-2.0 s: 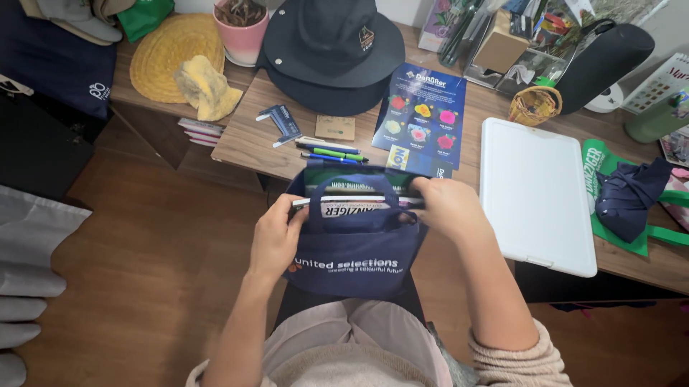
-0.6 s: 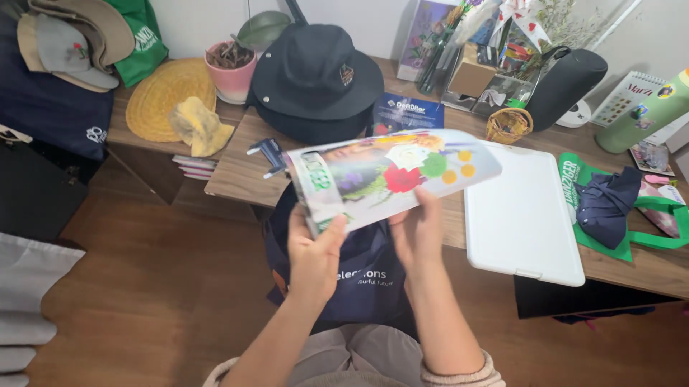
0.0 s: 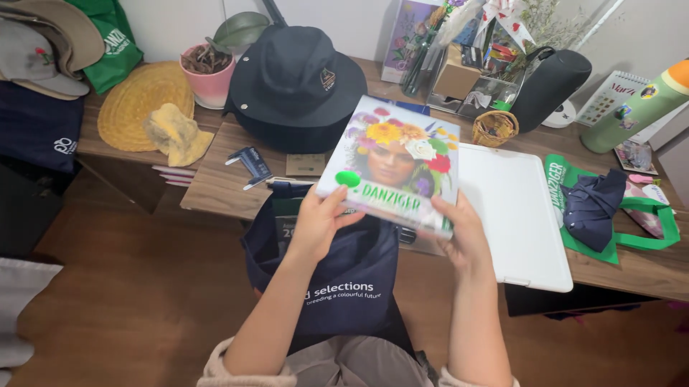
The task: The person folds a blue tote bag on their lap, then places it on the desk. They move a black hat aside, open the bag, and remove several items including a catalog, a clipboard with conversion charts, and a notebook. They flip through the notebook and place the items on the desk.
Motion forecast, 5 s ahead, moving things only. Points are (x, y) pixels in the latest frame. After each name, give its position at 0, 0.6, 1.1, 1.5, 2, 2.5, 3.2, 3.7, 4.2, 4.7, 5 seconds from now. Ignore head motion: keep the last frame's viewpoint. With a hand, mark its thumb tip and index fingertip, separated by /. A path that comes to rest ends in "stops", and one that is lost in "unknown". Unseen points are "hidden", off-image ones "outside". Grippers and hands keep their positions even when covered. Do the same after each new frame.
Danziger catalog with flower-crowned woman: (396, 163) (410, 134) (404, 144) (417, 130) (401, 135) (399, 136) (390, 146) (390, 146) (390, 146) (390, 146) hidden
2026 rose assortment catalog: (289, 228) (289, 228) (289, 228) (289, 228) (289, 228) (289, 228) (289, 228) (312, 237) (312, 230) (331, 138) (350, 102)
left hand: (345, 187)/(341, 177) (354, 227)/(358, 203) (325, 160)/(326, 163) (374, 171)/(366, 161) (388, 184)/(381, 177) (364, 151)/(371, 142) (321, 291)/(314, 293) (290, 245)/(277, 218) (285, 239)/(269, 221) (276, 173)/(269, 166) (288, 121)/(281, 110)
right hand: (434, 197)/(435, 181) (445, 139)/(449, 128) (432, 160)/(443, 140) (449, 143)/(469, 121) (423, 157)/(441, 134) (417, 161)/(438, 140) (341, 274)/(354, 275) (351, 235)/(348, 216) (345, 221)/(349, 206) (389, 158)/(439, 119) (404, 176)/(401, 162)

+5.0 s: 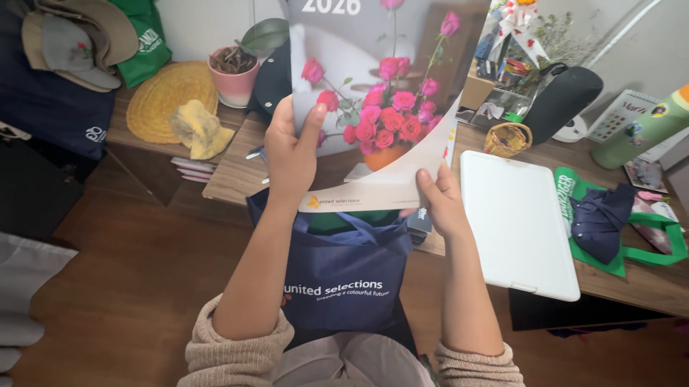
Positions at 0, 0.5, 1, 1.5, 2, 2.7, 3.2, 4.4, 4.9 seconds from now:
navy United Selections tote bag: (339, 271) (339, 271) (340, 259) (347, 250) (350, 244) (274, 212) stops
2026 rose assortment catalog: (377, 97) (436, 123) (416, 142) (409, 143) (411, 141) (430, 139) stops
green and white conversion charts clipboard: (356, 199) (356, 199) (356, 199) (356, 199) (356, 199) (339, 206) (336, 200) (329, 235) (360, 238)
printed form sheet: hidden hidden hidden hidden hidden hidden hidden (350, 100) (356, 237)
white booklet with yellow spine and floral cover: hidden hidden hidden hidden hidden hidden (332, 179) hidden (350, 146)
left hand: (322, 109)/(315, 99) (382, 170)/(376, 147) (363, 220)/(369, 207) (361, 226)/(368, 221) (356, 227)/(362, 219) (317, 215)/(303, 184) (293, 192)/(288, 185) (269, 196)/(276, 183) (299, 218)/(301, 193)
right hand: (420, 171)/(418, 158) (468, 162)/(478, 153) (446, 165)/(455, 162) (432, 168)/(442, 168) (431, 175)/(449, 157) (369, 208)/(370, 191) (383, 200)/(377, 186) (400, 326)/(398, 331) (445, 212)/(446, 191)

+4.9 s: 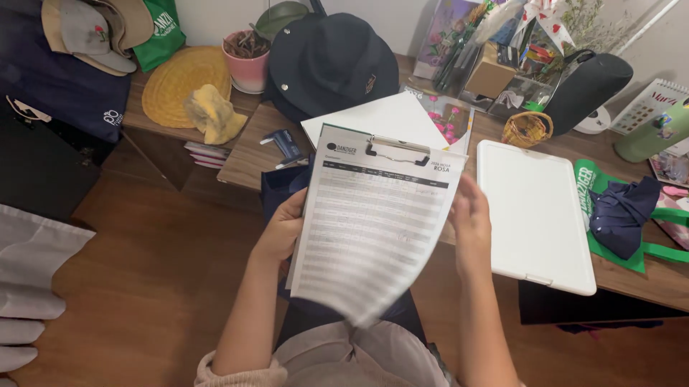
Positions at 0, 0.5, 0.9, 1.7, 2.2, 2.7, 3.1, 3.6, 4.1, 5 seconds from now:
green and white conversion charts clipboard: (375, 226) (361, 244) (352, 251) (345, 275) (366, 283) (352, 281) stops
printed form sheet: (371, 224) (362, 245) (350, 255) (344, 275) (294, 279) (288, 202) (343, 95) (344, 60) (342, 65) (368, 75)
left hand: (314, 203)/(316, 179) (322, 224)/(329, 215) (307, 227)/(295, 215) (307, 237)/(305, 237) (262, 236)/(265, 232) (231, 183)/(230, 181) (302, 136)/(286, 122) (313, 113)/(301, 105) (324, 123)/(310, 108) (339, 151)/(338, 151)
right hand: (464, 200)/(464, 179) (407, 200)/(427, 171) (369, 211)/(367, 190) (364, 215)/(362, 207) (363, 222)/(361, 208) (368, 194)/(356, 192) (376, 128)/(382, 120) (380, 115)/(394, 87) (393, 116)/(401, 98) (404, 125)/(413, 114)

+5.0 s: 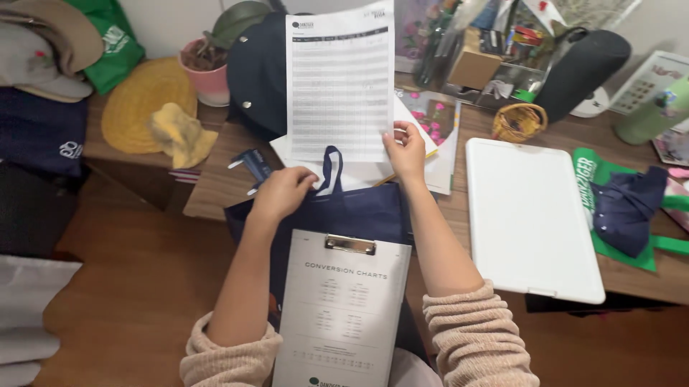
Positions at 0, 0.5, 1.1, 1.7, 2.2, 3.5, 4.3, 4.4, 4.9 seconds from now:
navy United Selections tote bag: (328, 215) (328, 215) (328, 215) (328, 215) (328, 215) (327, 259) (331, 274) (324, 273) (324, 273)
green and white conversion charts clipboard: (342, 314) (342, 314) (353, 313) (534, 217) (523, 220) (524, 206) stops
printed form sheet: (340, 86) (316, 115) (316, 115) (316, 115) (316, 115) (316, 115) (321, 88) (301, 91) (151, 186)
left hand: (313, 179)/(313, 178) (314, 233)/(306, 220) (314, 299)/(304, 293) (498, 206)/(474, 183) (494, 206)/(472, 184) (326, 215)/(316, 194) (305, 287)/(306, 278) (265, 256)/(261, 246) (155, 237)/(115, 230)
right hand: (386, 136)/(394, 123) (388, 167)/(394, 156) (417, 296)/(424, 305) (598, 254)/(610, 241) (584, 252)/(590, 238) (403, 206)/(403, 193) (368, 135)/(371, 128) (351, 138)/(357, 131) (223, 210)/(225, 197)

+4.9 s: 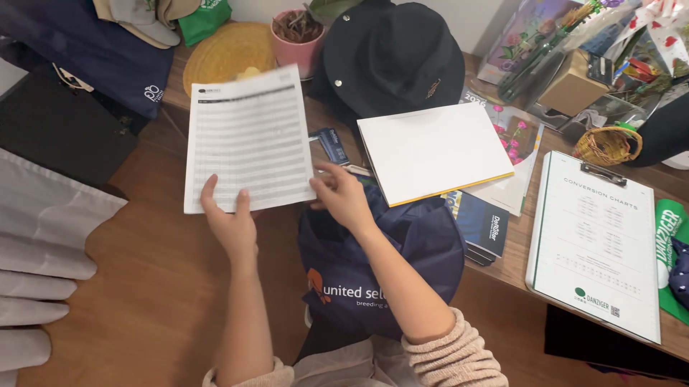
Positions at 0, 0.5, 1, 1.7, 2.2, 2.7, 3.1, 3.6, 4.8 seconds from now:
printed form sheet: (248, 142) (245, 153) (242, 148) (256, 144) (212, 131) (407, 82) (514, 134) (513, 156) (570, 155)
white booklet with yellow spine and floral cover: (435, 154) (435, 154) (435, 154) (435, 154) (435, 154) (435, 154) (421, 158) (379, 79) (500, 132)
left hand: (245, 191)/(213, 177) (234, 197)/(211, 175) (232, 196)/(209, 174) (247, 186)/(223, 166) (210, 179)/(178, 166) (331, 134)/(285, 109) (403, 153)/(382, 151) (316, 133)/(293, 126) (374, 174)/(411, 160)
right hand: (311, 180)/(314, 168) (337, 160)/(338, 149) (332, 153)/(343, 145) (332, 154)/(343, 146) (326, 152)/(322, 143) (427, 143)/(434, 131) (520, 175)/(532, 168) (546, 181)/(562, 175) (531, 169)/(540, 143)

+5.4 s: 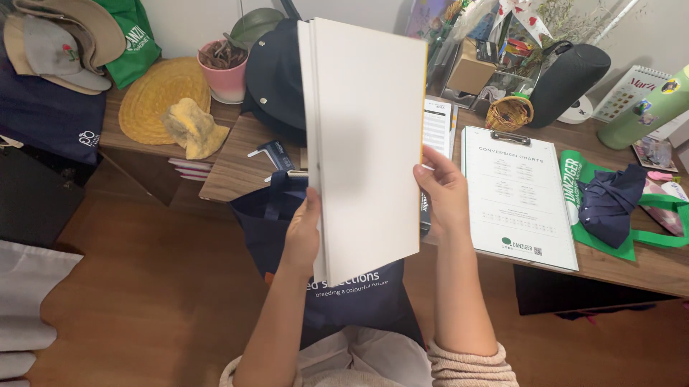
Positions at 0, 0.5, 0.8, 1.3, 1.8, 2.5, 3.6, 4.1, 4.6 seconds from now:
white booklet with yellow spine and floral cover: (364, 151) (426, 129) (428, 175) (440, 192) (398, 193) (437, 179) (446, 197) (413, 195) (432, 123)
left hand: (306, 188)/(338, 186) (396, 225)/(401, 186) (365, 210)/(373, 187) (402, 236)/(387, 191) (336, 201)/(362, 205) (417, 234)/(418, 204) (415, 225)/(396, 190) (387, 197)/(375, 185) (392, 166)/(375, 135)
right hand: (414, 167)/(423, 147) (389, 218)/(404, 170) (456, 204)/(447, 177) (470, 197)/(443, 197) (478, 211)/(456, 196) (396, 272)/(422, 202) (467, 227)/(478, 214) (468, 229)/(448, 212) (461, 153)/(470, 143)

